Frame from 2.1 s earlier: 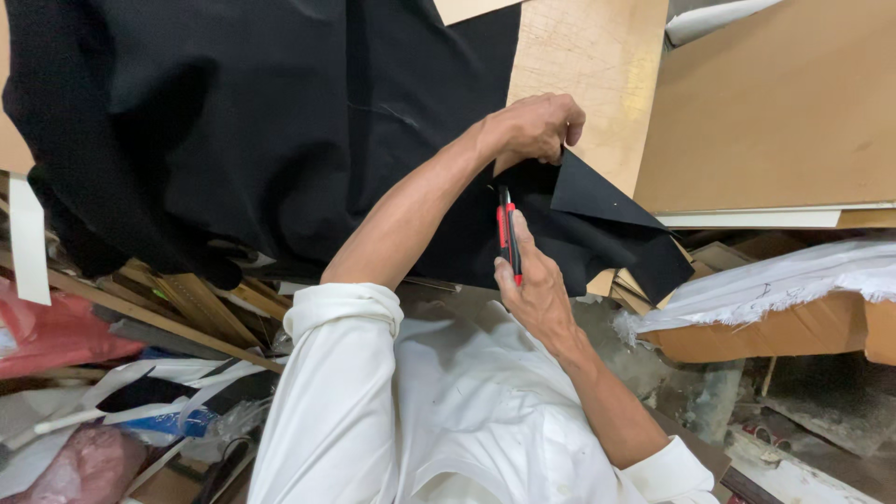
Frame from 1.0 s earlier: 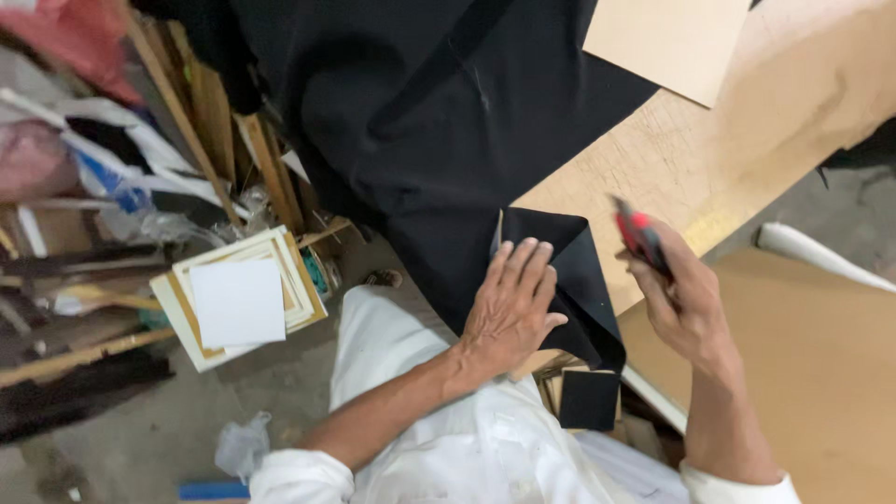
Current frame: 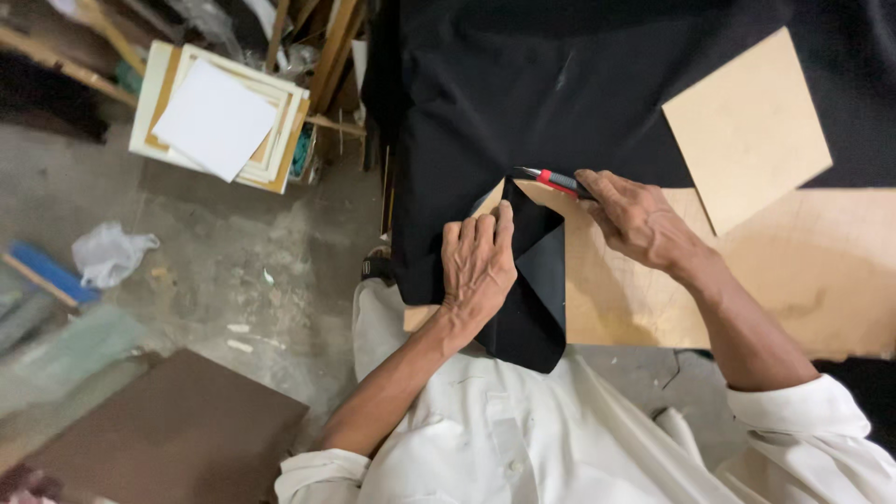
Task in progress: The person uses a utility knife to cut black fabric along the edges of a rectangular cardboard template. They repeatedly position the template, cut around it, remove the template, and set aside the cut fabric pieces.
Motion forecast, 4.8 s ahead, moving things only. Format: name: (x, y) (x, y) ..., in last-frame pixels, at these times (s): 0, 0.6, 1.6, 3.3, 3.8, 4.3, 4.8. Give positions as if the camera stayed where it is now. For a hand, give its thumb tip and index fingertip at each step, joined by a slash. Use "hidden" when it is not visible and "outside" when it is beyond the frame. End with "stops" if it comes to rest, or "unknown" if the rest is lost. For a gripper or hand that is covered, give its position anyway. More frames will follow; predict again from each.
red and black utility knife: (563, 182) (550, 181) (607, 199) (606, 239) (606, 239) (610, 233) (592, 236)
square cardboard template: (748, 132) (748, 132) (748, 132) (748, 132) (748, 132) (748, 132) (784, 138)
small black fabric piece: (524, 277) (535, 279) (538, 277) outside hidden hidden hidden
right hand: (587, 207)/(581, 172) (574, 202)/(565, 173) (629, 224)/(624, 204) outside (782, 183)/(812, 150) (771, 229)/(804, 198) (740, 152)/(795, 117)

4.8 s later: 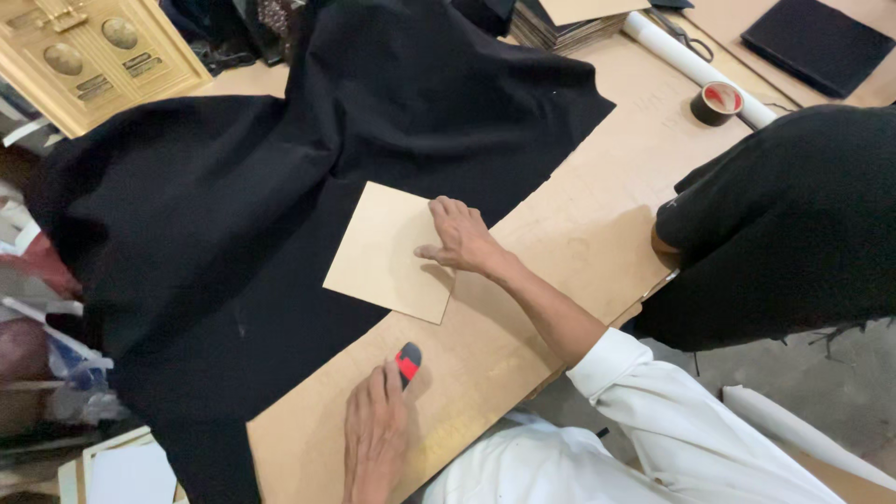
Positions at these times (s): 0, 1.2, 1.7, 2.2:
red and black utility knife: (399, 372) (288, 435) (357, 411) (355, 432)
square cardboard template: (393, 252) (334, 229) stops
large black fabric sheet: (308, 182) (307, 191) (239, 259) (283, 196)
left hand: (393, 407)/(384, 361) (294, 423)/(254, 411) (341, 418)/(310, 400) (345, 445)/(327, 429)

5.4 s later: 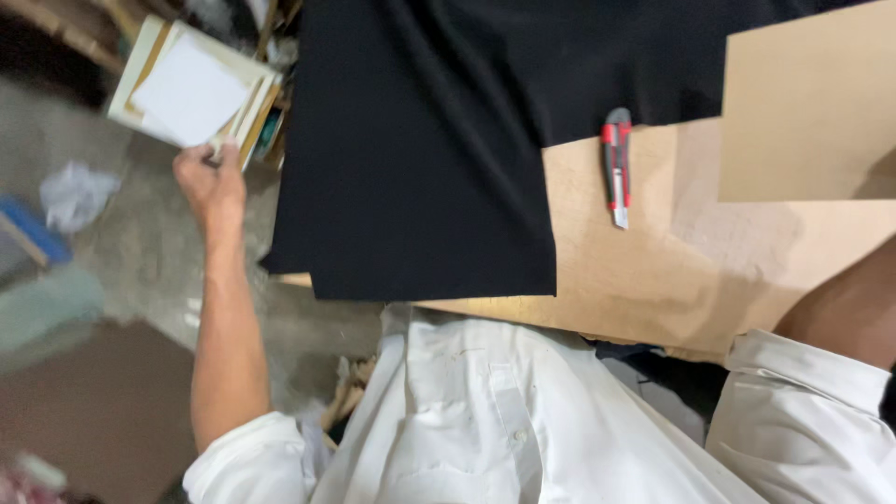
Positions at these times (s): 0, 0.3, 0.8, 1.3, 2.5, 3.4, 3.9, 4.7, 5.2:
red and black utility knife: (617, 165) (617, 165) (617, 165) (617, 165) (617, 165) (617, 165) (617, 165) (617, 165) (603, 153)
square cardboard template: (815, 109) (794, 119) (794, 119) (794, 119) (610, 109) (482, 195) (476, 197) (484, 194) (484, 194)
large black fabric sheet: (448, 98) (473, 71) (482, 43) (406, 79) stops
left hand: (232, 123)/(213, 137) (291, 54)/(284, 84) (298, 65)/(289, 72) (414, 127)/(407, 101) (500, 194)/(510, 144) (417, 277)/(412, 239) (411, 274)/(407, 237) (388, 248)/(371, 217) (367, 211)/(367, 187)
right hand: (808, 134)/(870, 110) (758, 98)/(812, 72) (553, 67)/(562, 67) (734, 146)/(784, 143) (665, 231)/(686, 201) (568, 268)/(574, 232) (554, 265)/(565, 230) (642, 199)/(664, 173) (634, 150)/(588, 128)

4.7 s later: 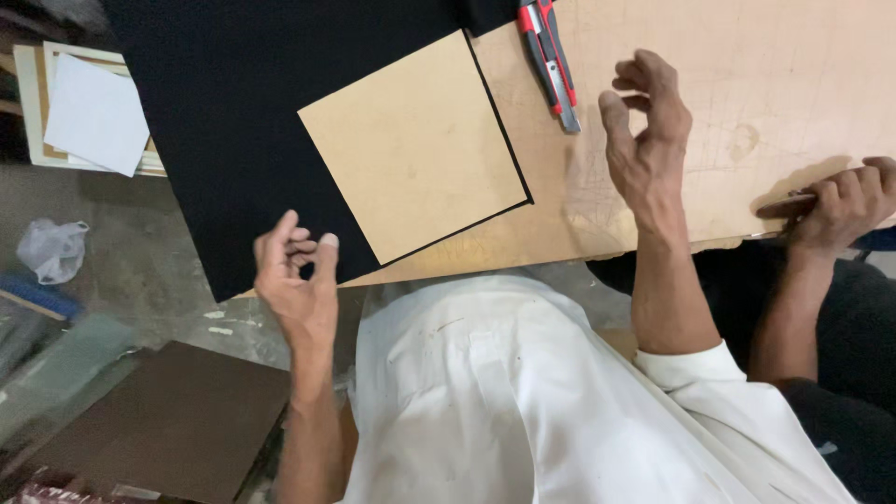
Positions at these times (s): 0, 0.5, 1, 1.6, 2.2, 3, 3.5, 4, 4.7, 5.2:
red and black utility knife: (549, 59) (539, 48) (520, 41) (246, 190) (226, 166) (253, 158) (284, 198) (351, 275) (487, 348) (569, 112)
large black fabric sheet: (252, 70) (252, 70) (252, 70) (252, 70) (252, 70) (252, 70) (252, 70) (252, 70) (259, 44) outside
left hand: (332, 239)/(299, 210) (284, 211)/(271, 184) (332, 173)/(286, 75) (339, 181)/(300, 82) (342, 177)/(302, 76) (347, 177)/(308, 74) (344, 172)/(305, 64) (345, 163)/(303, 58) (333, 241)/(304, 199) (172, 145)/(154, 139)
right hand: (611, 88)/(631, 46) (591, 22)/(526, 11) (610, 58)/(628, 34) (398, 189)/(402, 169) (367, 186)/(346, 136) (373, 179)/(353, 128) (395, 212)/(375, 160) (441, 306)/(413, 246) (574, 312)/(596, 286) (622, 123)/(637, 81)

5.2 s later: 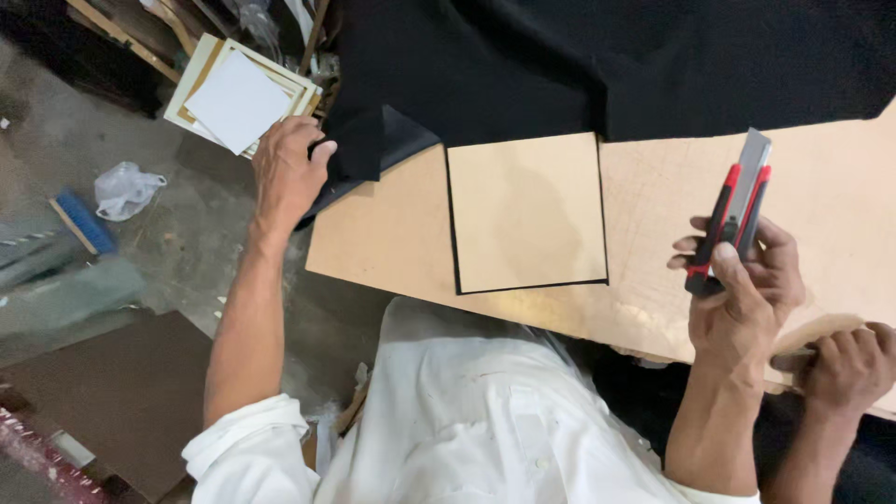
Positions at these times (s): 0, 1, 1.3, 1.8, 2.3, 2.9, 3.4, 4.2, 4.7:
red and black utility knife: (731, 217) (644, 292) (609, 306) (587, 306) (603, 302) (576, 301) (558, 311) (736, 116) (729, 39)
square cardboard template: (526, 213) (526, 213) (526, 213) (524, 213) (525, 210) (528, 211) (517, 222) (524, 234) (524, 234)
large black fabric sheet: (532, 63) (488, 49) (488, 49) (460, 79) (384, 141) (445, 86) (564, 13) (581, 31) (546, 45)
left hand: (330, 147)/(320, 137) (419, 299)/(414, 292) (424, 309)/(414, 299) (441, 304)/(432, 293) (457, 299)/(457, 296) (448, 298)/(453, 291) (440, 306)/(442, 297) (438, 142)/(439, 113) (425, 144)/(423, 116)
right hand: (720, 252)/(738, 225) (621, 309)/(634, 294) (598, 320)/(612, 301) (591, 303)/(610, 300) (605, 297)/(617, 295) (606, 302)/(606, 291) (590, 314)/(595, 303) (698, 138)/(717, 137) (688, 68)/(707, 60)

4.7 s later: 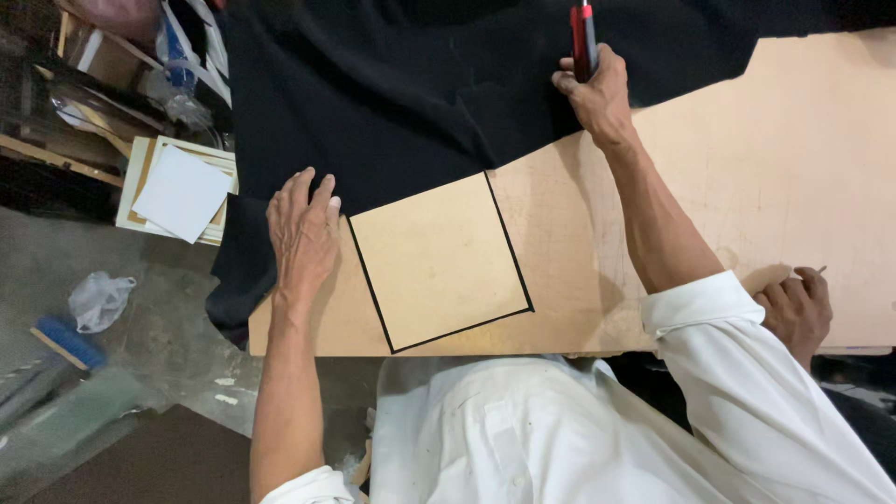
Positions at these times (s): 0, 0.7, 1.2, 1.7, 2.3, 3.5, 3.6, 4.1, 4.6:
red and black utility knife: (582, 36) (562, 55) (637, 11) (583, 176) (552, 222) (617, 202) (608, 200) (451, 190) (388, 196)
large black fabric sheet: (420, 84) (430, 57) (433, 47) (471, 38) stops
left hand: (335, 202)/(327, 177) (319, 168)/(278, 132) (309, 169)/(285, 141) (412, 275)/(402, 251) (351, 268)/(334, 241) (417, 241)/(417, 207) (393, 245)/(387, 209) (387, 248)/(343, 174) (396, 242)/(354, 170)
right hand: (556, 70)/(571, 58) (570, 68)/(583, 59) (593, 32)/(615, 49) (554, 189)/(565, 185) (534, 245)/(543, 227) (614, 208)/(614, 188) (602, 213)/(610, 183) (476, 210)/(454, 181) (422, 198)/(389, 179)

